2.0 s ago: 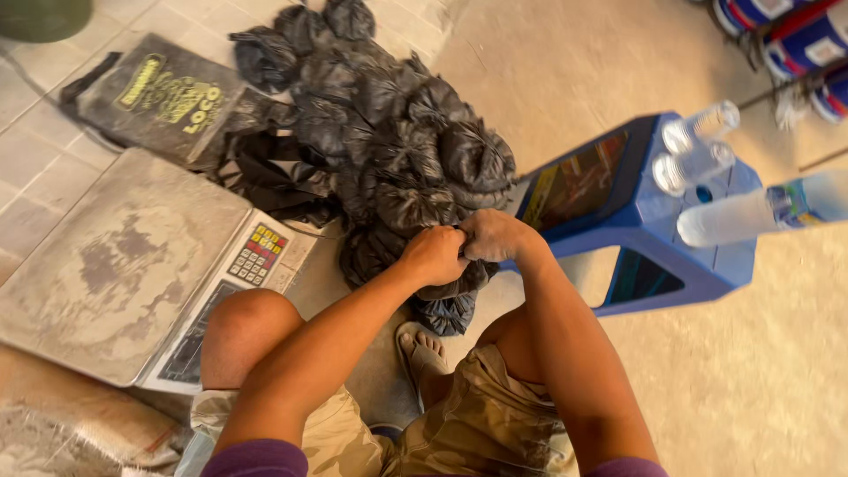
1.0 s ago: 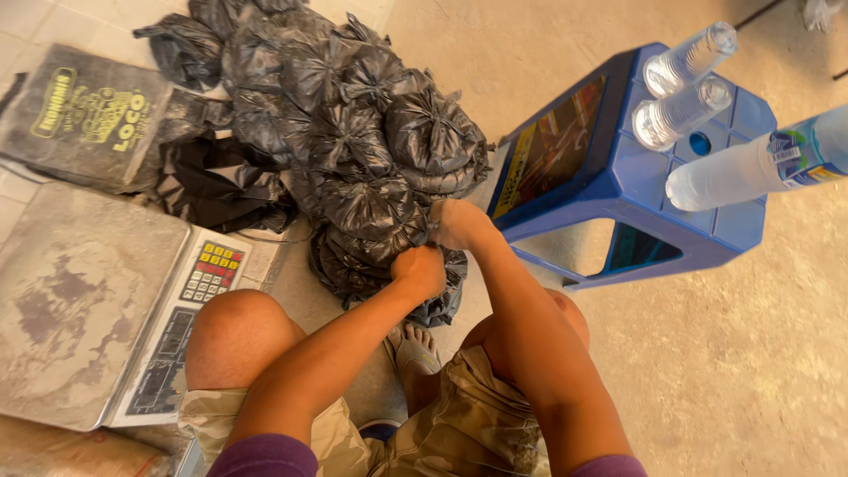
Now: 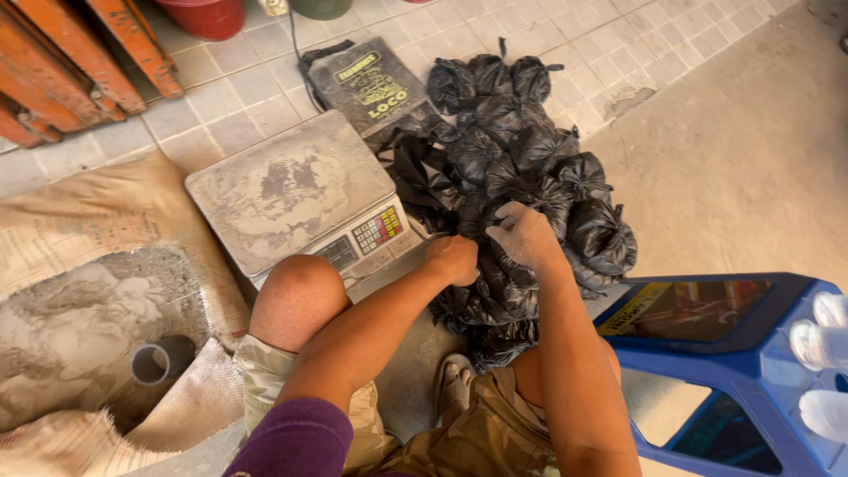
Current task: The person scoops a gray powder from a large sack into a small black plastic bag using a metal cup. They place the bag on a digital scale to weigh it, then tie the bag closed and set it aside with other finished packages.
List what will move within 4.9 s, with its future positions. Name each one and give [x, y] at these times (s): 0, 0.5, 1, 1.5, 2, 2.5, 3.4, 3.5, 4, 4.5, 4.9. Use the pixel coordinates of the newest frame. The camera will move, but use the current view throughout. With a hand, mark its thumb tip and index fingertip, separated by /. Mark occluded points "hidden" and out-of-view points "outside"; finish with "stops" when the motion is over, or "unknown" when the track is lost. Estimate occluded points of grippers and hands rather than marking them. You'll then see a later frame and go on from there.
open black plastic bag: [421, 180] [421, 180] [421, 180] [417, 173] [433, 153] [369, 139] [95, 221] [79, 235] [57, 320] [27, 329] [55, 324]
left hand: [476, 267]/[464, 264] [399, 238]/[394, 224] [398, 215]/[391, 186] [413, 209]/[407, 189] [414, 168]/[390, 157] [313, 143]/[303, 131] [34, 270]/[15, 276] [9, 303]/outside outside outside outside
right hand: [491, 233]/[498, 218] [413, 207]/[418, 188] [420, 205]/[430, 181] [425, 187]/[442, 176] [471, 112]/[468, 125] [406, 98]/[404, 112] [96, 170]/[94, 164] [79, 179]/[82, 176] outside [22, 345]/[11, 322] [79, 355]/outside

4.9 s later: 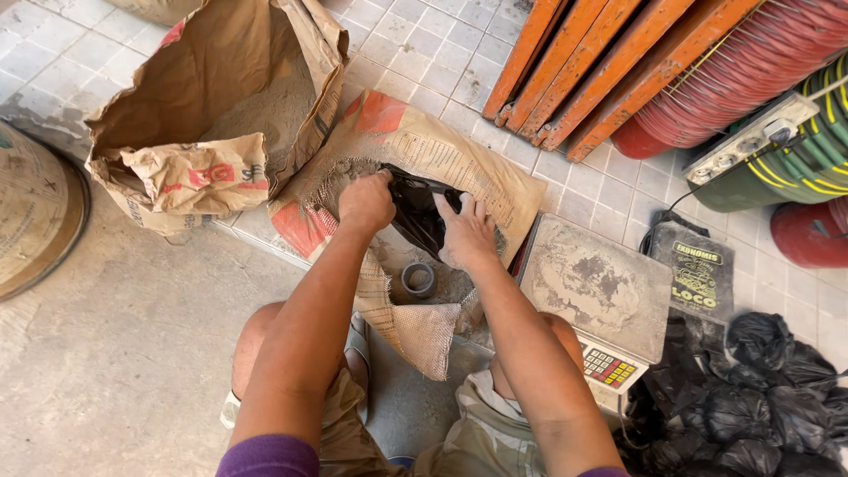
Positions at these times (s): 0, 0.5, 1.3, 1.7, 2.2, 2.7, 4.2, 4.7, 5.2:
open black plastic bag: [421, 212] [415, 205] [427, 203] [418, 204] [419, 225] [424, 224] [384, 244] [396, 246] [382, 258]
gray scoop cup: [419, 278] [418, 280] [421, 258] [398, 265] [397, 272] [401, 266] [402, 234] [423, 215] [404, 214]
left hand: [381, 199]/[391, 181] [390, 180]/[397, 156] [407, 175]/[415, 161] [390, 177]/[398, 167] [397, 192]/[411, 187] [409, 195]/[415, 181] [381, 246]/[377, 221] [382, 255]/[385, 235] [374, 291]/[381, 279]
right hand: [445, 251]/[438, 195] [427, 269]/[442, 250] [421, 255]/[428, 248] [395, 273]/[397, 252] [396, 281]/[392, 263] [384, 277]/[393, 265] [399, 254]/[396, 221] [410, 233]/[435, 206] [387, 225]/[416, 202]

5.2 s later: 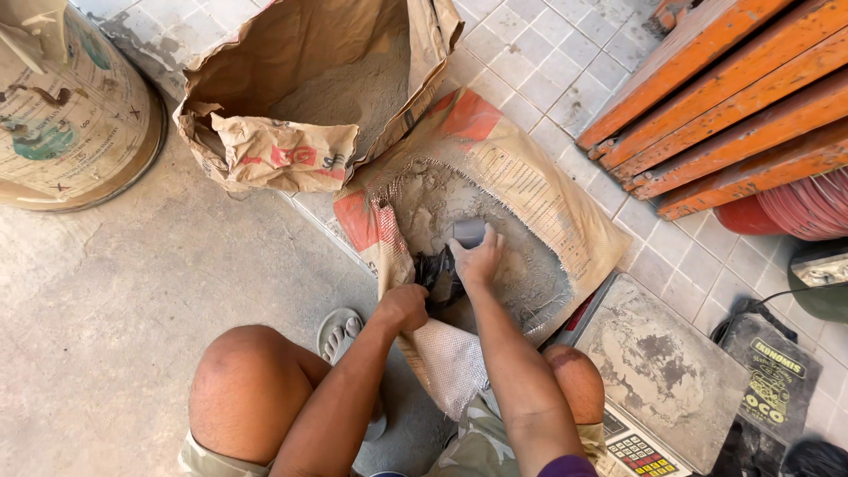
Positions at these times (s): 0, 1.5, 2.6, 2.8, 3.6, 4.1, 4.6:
open black plastic bag: [436, 276] [500, 228] [496, 272] [466, 286] [459, 286] [430, 286] [435, 287]
gray scoop cup: [469, 232] hidden [537, 268] [499, 267] [522, 268] [445, 215] [421, 221]
left hand: [419, 309]/[429, 296] [485, 216]/[488, 178] [502, 274]/[500, 235] [466, 276]/[465, 241] [424, 294]/[445, 272] [418, 291]/[440, 271] [419, 288]/[438, 266]
right hand: [451, 243]/[488, 226] [432, 264]/[430, 268] [547, 275]/[564, 270] [479, 282]/[513, 256] [501, 264]/[536, 279] [423, 221]/[463, 218] [421, 222]/[429, 222]

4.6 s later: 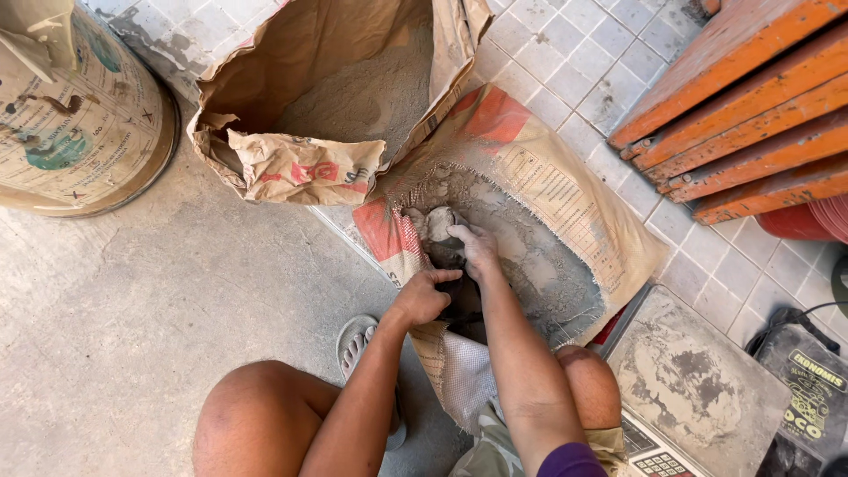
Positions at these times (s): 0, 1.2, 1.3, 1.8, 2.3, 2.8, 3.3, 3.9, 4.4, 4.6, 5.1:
open black plastic bag: [461, 297] [459, 305] [460, 305] [460, 303] [463, 300] [479, 299] [477, 303] [483, 298] [486, 299] [479, 290] [478, 295]
gray scoop cup: [444, 225] [480, 280] [486, 276] [497, 241] [448, 241] [502, 272] [508, 274] [526, 289] [521, 306] [519, 313] [519, 313]
left hand: [444, 299]/[464, 274] [450, 288]/[466, 254] [449, 289]/[463, 255] [442, 326]/[467, 307] [445, 311]/[469, 288] [466, 278]/[479, 245] [464, 295]/[481, 257] [456, 294]/[477, 260] [463, 300]/[495, 271] [441, 271]/[465, 239] [437, 266]/[440, 247]
right hand: [445, 227]/[452, 225] [479, 300]/[477, 280] [485, 297]/[483, 276] [473, 247]/[519, 241] [453, 237]/[461, 242] [503, 274]/[522, 263] [493, 292]/[532, 259] [534, 286]/[538, 293] [514, 304]/[516, 285] [523, 291]/[523, 289] [535, 285]/[538, 280]

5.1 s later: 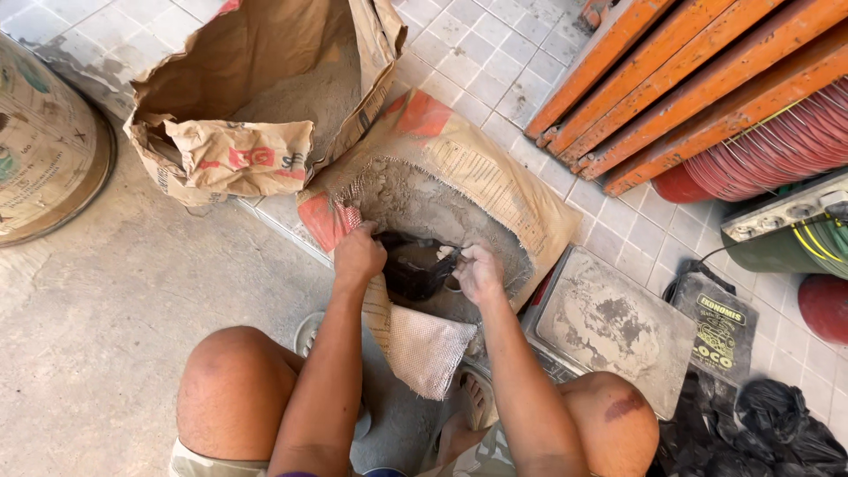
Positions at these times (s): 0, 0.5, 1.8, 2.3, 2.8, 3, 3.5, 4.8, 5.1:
open black plastic bag: [416, 266] [420, 260] [428, 253] [420, 275] [427, 273] [426, 270] [443, 237] [654, 347] [658, 356]
left hand: [375, 243]/[378, 228] [404, 215]/[404, 219] [417, 242]/[415, 234] [415, 254]/[414, 250] [427, 235]/[427, 231] [421, 221]/[413, 209] [428, 195]/[413, 186] [658, 310]/[651, 304] [666, 320]/[650, 315]
right hand: [465, 251]/[467, 247] [453, 250]/[460, 243] [450, 293]/[470, 269] [449, 237]/[460, 243] [450, 264]/[451, 259] [470, 247]/[461, 236] [495, 210]/[491, 206] [715, 371]/[712, 344] [691, 363]/[715, 352]

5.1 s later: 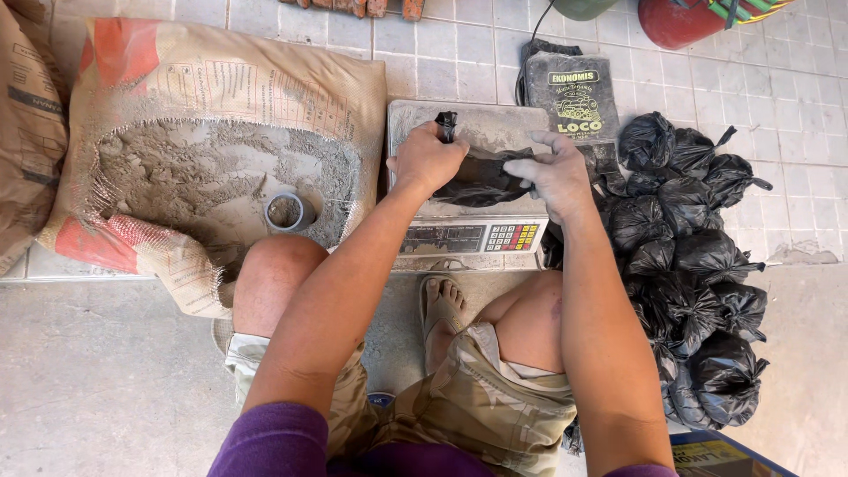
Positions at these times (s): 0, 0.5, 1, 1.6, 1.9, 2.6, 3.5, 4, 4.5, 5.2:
open black plastic bag: [480, 178] [481, 174] [332, 160] [164, 209] [172, 200] [173, 210] [177, 224] [137, 212] [98, 165] [169, 190]
gray scoop cup: [286, 212] [286, 212] [286, 212] [286, 212] [286, 212] [249, 155] [207, 165] [293, 214] [251, 240] [281, 213]
left hand: [462, 139]/[454, 141] [464, 141]/[464, 141] [284, 97]/[290, 110] [89, 182]/[95, 182] [112, 189]/[117, 192] [167, 222]/[155, 194] [127, 230]/[140, 227] [85, 167]/[83, 164] [78, 157]/[65, 135] [139, 156]/[141, 162]
right hand: [508, 166]/[531, 139] [511, 163]/[526, 147] [388, 92]/[397, 102] [204, 161]/[198, 145] [227, 177]/[211, 155] [202, 211]/[205, 142] [179, 211]/[151, 148] [284, 243]/[262, 200] [244, 250]/[213, 223] [263, 248]/[236, 202]

